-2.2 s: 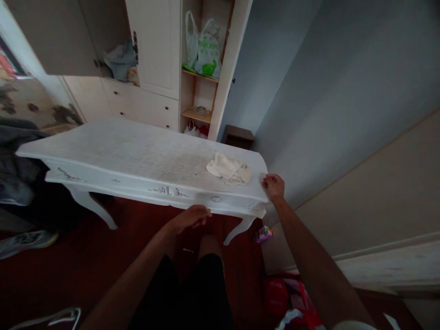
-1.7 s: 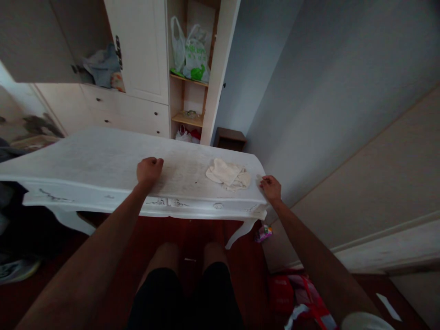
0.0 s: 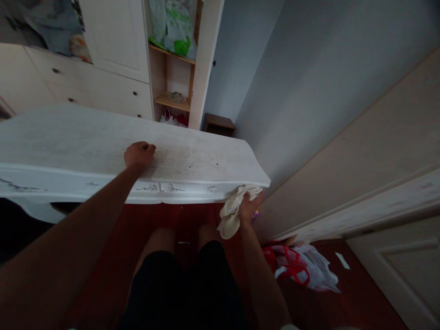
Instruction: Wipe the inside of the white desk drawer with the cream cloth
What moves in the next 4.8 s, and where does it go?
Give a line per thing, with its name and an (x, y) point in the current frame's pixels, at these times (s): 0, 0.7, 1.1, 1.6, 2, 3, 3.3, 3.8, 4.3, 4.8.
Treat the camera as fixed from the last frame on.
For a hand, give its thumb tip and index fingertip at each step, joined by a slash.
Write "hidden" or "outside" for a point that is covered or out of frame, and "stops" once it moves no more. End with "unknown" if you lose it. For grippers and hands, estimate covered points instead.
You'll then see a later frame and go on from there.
cream cloth: hidden (191, 201) (154, 207) (188, 201) (219, 206) (218, 210) (224, 206) (268, 121) (222, 161) (217, 155)

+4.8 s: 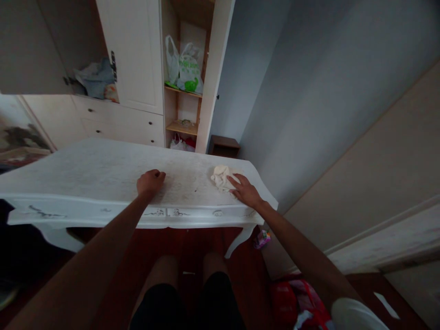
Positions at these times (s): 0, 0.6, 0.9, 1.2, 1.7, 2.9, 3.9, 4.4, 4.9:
white desk drawer: (215, 213) (215, 213) (215, 213) (215, 213) (215, 213) (216, 213) (218, 218) (219, 229) (217, 238)
left hand: (161, 175)/(162, 180) (161, 174)/(162, 179) (160, 174)/(162, 179) (160, 175)/(161, 180) (156, 179)/(160, 185) (216, 213)/(222, 214) (219, 220)/(223, 221) (221, 243)/(229, 245) (220, 262)/(229, 268)
right hand: (229, 191)/(226, 178) (248, 175)/(247, 169) (260, 173)/(258, 180) (255, 175)/(261, 169) (255, 171)/(253, 179) stops

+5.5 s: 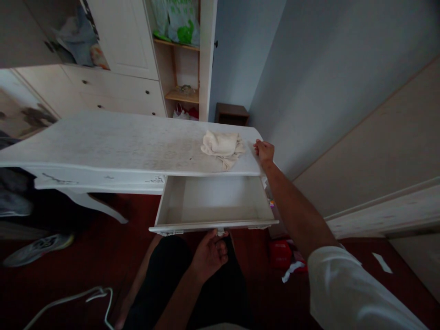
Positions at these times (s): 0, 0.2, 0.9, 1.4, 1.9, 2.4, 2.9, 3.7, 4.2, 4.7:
cream cloth: (223, 146) (223, 146) (223, 146) (223, 146) (223, 146) (223, 146) (225, 148) (209, 196) (200, 190) (202, 196)
white desk drawer: (215, 204) (215, 205) (214, 213) (216, 216) (217, 215) (222, 216) stops
left hand: (217, 231)/(226, 235) (218, 231)/(225, 236) (219, 246)/(225, 250) (222, 249)/(227, 252) (222, 249)/(229, 254) (215, 249)/(226, 253) (230, 151)/(216, 129) (197, 201)/(200, 189) (192, 200)/(190, 189) (197, 200)/(198, 178)

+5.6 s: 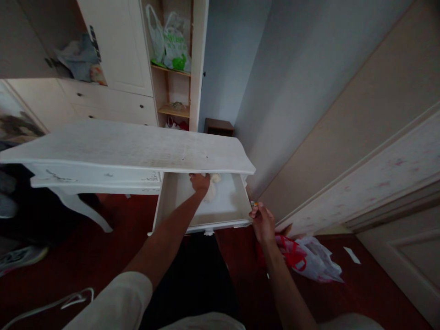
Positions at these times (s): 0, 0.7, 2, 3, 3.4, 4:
cream cloth: (212, 186) (228, 193) (199, 218) (196, 202) (195, 202) (200, 211)
left hand: (206, 173)/(198, 171) (231, 184)/(229, 176) (185, 227)/(190, 217) (182, 183)/(185, 184) (182, 182)/(186, 181) (201, 204)/(191, 196)
right hand: (260, 202)/(257, 209) (225, 242)/(221, 246) (209, 234)/(207, 236) stops

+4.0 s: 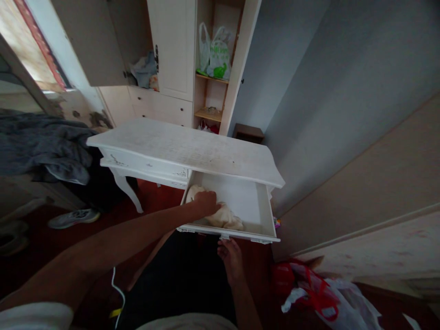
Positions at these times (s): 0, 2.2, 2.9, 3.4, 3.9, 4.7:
cream cloth: (219, 213) (237, 210) (248, 202) (253, 205) (236, 210) (204, 204)
white desk drawer: (230, 207) (221, 208) (217, 206) (213, 203) (214, 208) (229, 209)
left hand: (221, 206)/(213, 197) (252, 203)/(254, 200) (273, 199)/(276, 196) (264, 236)/(267, 240) (218, 231)/(223, 235) (192, 203)/(190, 192)

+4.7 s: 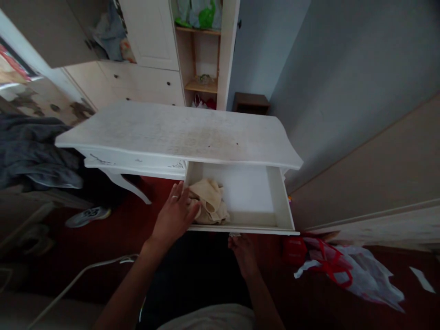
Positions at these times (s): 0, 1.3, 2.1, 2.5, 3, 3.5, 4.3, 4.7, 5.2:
cream cloth: (208, 201) (209, 186) (208, 206) (211, 211) (209, 201) (209, 177) (209, 195) (220, 127) (227, 137)
left hand: (193, 202)/(189, 188) (210, 176)/(213, 171) (206, 194)/(206, 194) (212, 211)/(211, 205) (208, 189)/(211, 184) (211, 165)/(214, 159) (216, 186)/(223, 184) (216, 114)/(219, 106) (225, 131)/(223, 120)

